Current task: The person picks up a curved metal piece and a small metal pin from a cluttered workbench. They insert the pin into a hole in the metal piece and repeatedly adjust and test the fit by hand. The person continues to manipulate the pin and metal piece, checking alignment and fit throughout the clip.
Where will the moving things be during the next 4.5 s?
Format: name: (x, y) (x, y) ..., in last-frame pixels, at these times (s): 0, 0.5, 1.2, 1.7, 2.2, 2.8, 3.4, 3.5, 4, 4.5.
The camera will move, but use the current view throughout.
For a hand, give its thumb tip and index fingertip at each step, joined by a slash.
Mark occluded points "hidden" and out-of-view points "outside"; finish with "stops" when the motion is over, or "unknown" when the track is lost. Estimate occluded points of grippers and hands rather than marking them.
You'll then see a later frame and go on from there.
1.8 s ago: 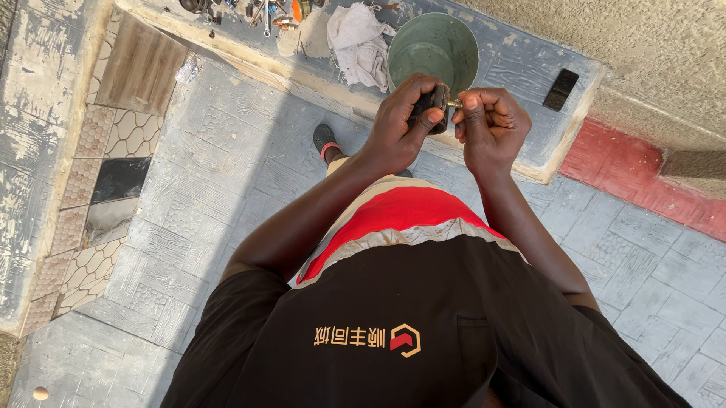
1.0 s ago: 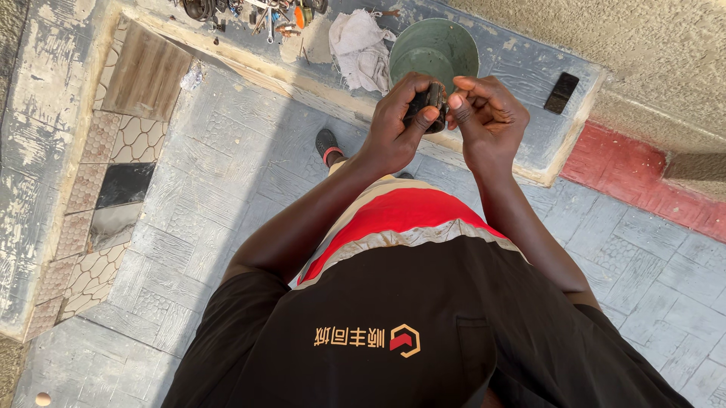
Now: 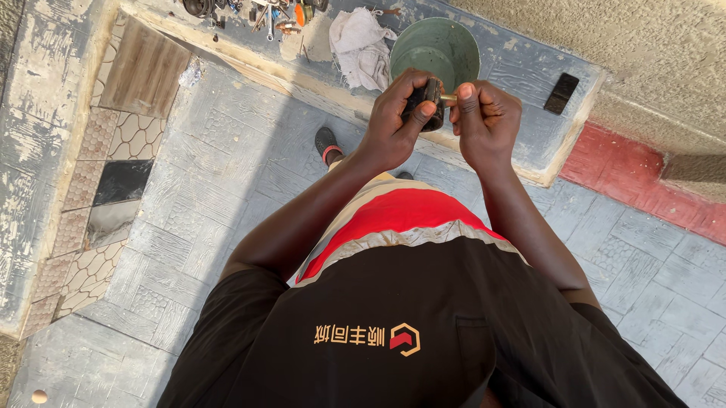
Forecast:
dark curved metal clamp: (430, 103) (424, 103) (427, 103) (423, 98) (430, 108) (431, 124) (434, 129) stops
small brass bolt pin: (448, 97) (446, 92) (442, 92) (443, 93) (445, 102) (447, 107) (448, 116) (449, 120) (449, 116) (446, 115)
left hand: (436, 105)/(436, 86) (427, 94)/(433, 82) (434, 103)/(433, 85) (429, 99)/(428, 82) (436, 107)/(435, 90) (429, 105)/(438, 99) (436, 115)/(441, 109) stops
right hand: (462, 87)/(451, 104) (444, 97)/(448, 86) (451, 92)/(455, 85) (450, 99)/(449, 87) (458, 91)/(454, 106) (448, 111)/(455, 108) (450, 111)/(453, 130) (450, 122)/(455, 129) (457, 115)/(459, 129) (448, 100)/(452, 119)

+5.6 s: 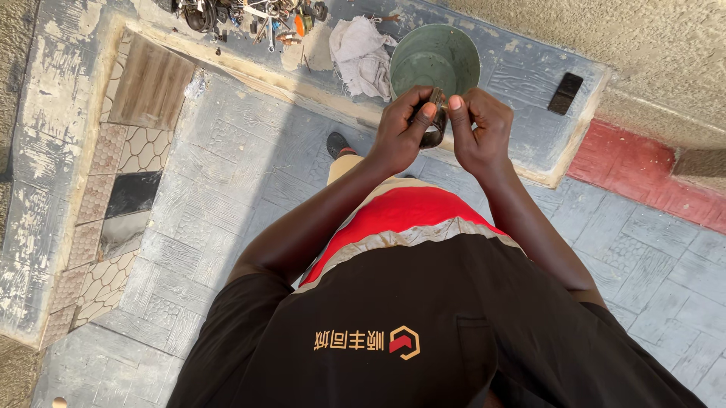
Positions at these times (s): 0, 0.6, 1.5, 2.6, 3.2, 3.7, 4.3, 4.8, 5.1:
dark curved metal clamp: (433, 120) (432, 118) (429, 120) (429, 120) (437, 120) (459, 130) (467, 128) (448, 127) (437, 135)
small brass bolt pin: (446, 107) (447, 106) (441, 108) (444, 112) (452, 124) (465, 127) (480, 130) (461, 114) (455, 109)
left hand: (433, 104)/(439, 99) (434, 103)/(441, 95) (432, 109)/(436, 99) (436, 117)/(436, 106) (449, 132)/(441, 107) (464, 148)/(460, 109) (473, 142)/(473, 107) (455, 112)/(460, 97) (445, 96)/(454, 109)
right hand: (446, 101)/(453, 113) (443, 112)/(455, 115) (447, 100)/(450, 122) (446, 116)/(452, 120) (462, 104)/(454, 129) (480, 121)/(468, 125) (494, 128)/(473, 132) (470, 120)/(468, 123) (453, 114)/(464, 124)

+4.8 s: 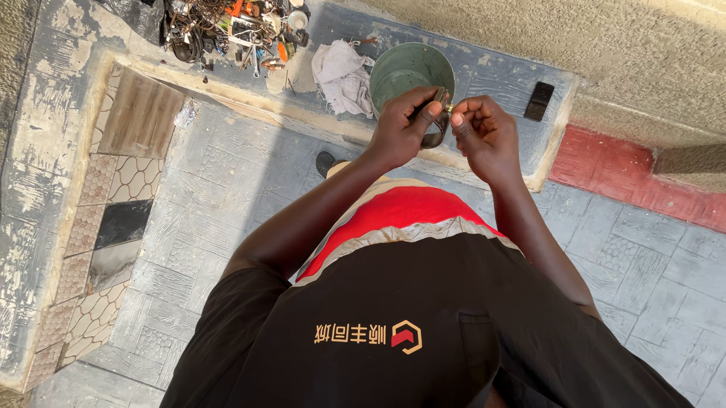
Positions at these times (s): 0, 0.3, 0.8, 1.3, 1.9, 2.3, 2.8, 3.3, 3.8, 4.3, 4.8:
dark curved metal clamp: (437, 121) (427, 133) (426, 138) (428, 138) (429, 140) (425, 137) (430, 113) (424, 108) (416, 132) (414, 120) (376, 149)
small brass bolt pin: (448, 109) (441, 105) (437, 106) (439, 107) (440, 108) (438, 109) (440, 107) (441, 105) (429, 120) (403, 121) (381, 122)
left hand: (442, 106)/(445, 93) (431, 95)/(441, 107) (432, 95)/(438, 112) (440, 99)/(443, 110) (434, 98)/(441, 115) (434, 103)/(438, 113) (443, 117)/(438, 105) (429, 111)/(427, 94) (426, 129)/(423, 105) (423, 130)/(416, 91) (375, 122)/(365, 106)
right hand: (457, 113)/(456, 117) (440, 110)/(451, 118) (438, 95)/(445, 112) (444, 99)/(444, 113) (447, 99)/(444, 114) (442, 100)/(442, 118) (446, 105)/(441, 114) (424, 129)/(432, 102) (431, 117)/(433, 116) (428, 113)/(429, 114) (385, 118)/(390, 120)

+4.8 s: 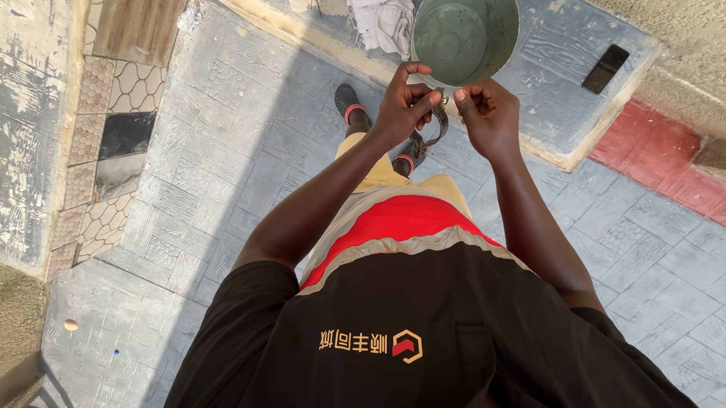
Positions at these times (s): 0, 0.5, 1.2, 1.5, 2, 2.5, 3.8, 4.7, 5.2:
dark curved metal clamp: (431, 126) (407, 117) (436, 69) (442, 43) (467, 29) (494, 28) (502, 27) (495, 37) (495, 38)
small brass bolt pin: (445, 100) (422, 87) (450, 42) (463, 21) (488, 6) outside outside outside outside
left hand: (437, 96)/(427, 72) (418, 88)/(406, 67) (449, 41)/(442, 18) (457, 11)/outside outside outside outside outside outside
right hand: (452, 96)/(456, 98) (426, 91)/(428, 91) (455, 46)/(458, 54) (462, 20)/(469, 18) outside outside outside outside outside

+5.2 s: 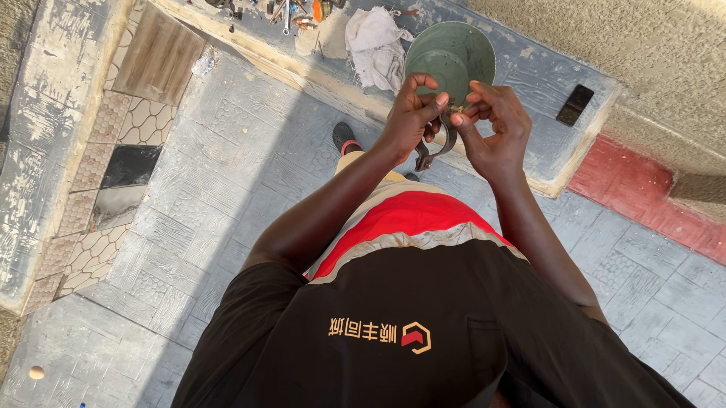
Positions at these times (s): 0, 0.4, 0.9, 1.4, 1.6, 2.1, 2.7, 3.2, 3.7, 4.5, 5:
small brass bolt pin: (456, 109) (452, 111) (460, 109) (463, 111) (466, 112) (468, 114) (464, 109) (474, 113) (464, 121) (460, 131) (443, 158)
left hand: (443, 94)/(433, 87) (446, 98)/(434, 88) (449, 96)/(439, 87) (456, 98)/(446, 87) (455, 96)/(444, 86) (457, 97)/(446, 87) (449, 93)/(437, 81) (461, 97)/(451, 82) (458, 107)/(448, 92) (446, 98)/(441, 90) (422, 87)/(439, 90)
right hand: (456, 117)/(471, 95) (453, 118)/(457, 111) (459, 123)/(473, 100) (470, 109)/(470, 113) (463, 120)/(471, 104) (458, 134)/(482, 108) (464, 118)/(486, 91) (476, 117)/(474, 119) (465, 122)/(471, 121) (467, 139)/(469, 136) (465, 134)/(436, 139)

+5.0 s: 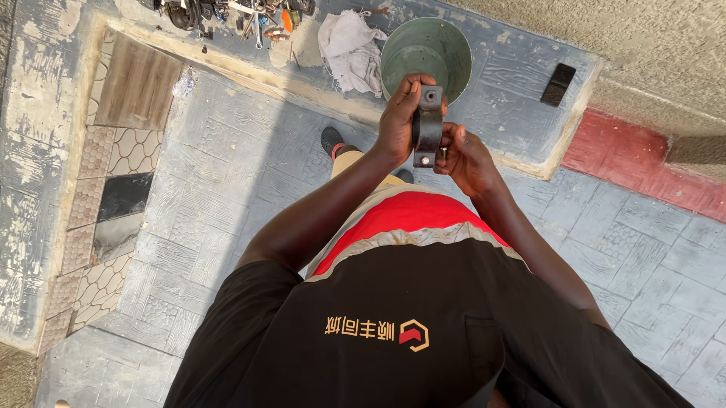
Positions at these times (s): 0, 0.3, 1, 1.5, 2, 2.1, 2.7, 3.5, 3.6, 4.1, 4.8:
dark curved metal clamp: (428, 127) (434, 116) (420, 144) (424, 143) (437, 129) (438, 128) (451, 113) (444, 121) (444, 123) (434, 133) (440, 122)
small brass bolt pin: (444, 152) (458, 135) (448, 116) (426, 114) (447, 108) (455, 109) (473, 113) (461, 115) (460, 115) (453, 117) (455, 103)
left hand: (413, 84)/(431, 85) (419, 86)/(431, 76) (404, 106)/(430, 114) (408, 102)/(434, 113) (442, 121)/(450, 94) (450, 121)/(445, 84) (475, 127)/(458, 98) (456, 132)/(456, 101) (457, 131)/(459, 100) (446, 132)/(443, 107) (450, 114)/(447, 92)
right hand: (463, 125)/(434, 134) (429, 136)/(448, 121) (461, 123)/(461, 113) (430, 118)/(432, 112) (448, 116)/(454, 110) (455, 116)/(463, 108) (477, 109)/(483, 100) (474, 110)/(471, 129) (478, 105)/(467, 132) (465, 101)/(456, 127) (461, 95)/(463, 109)

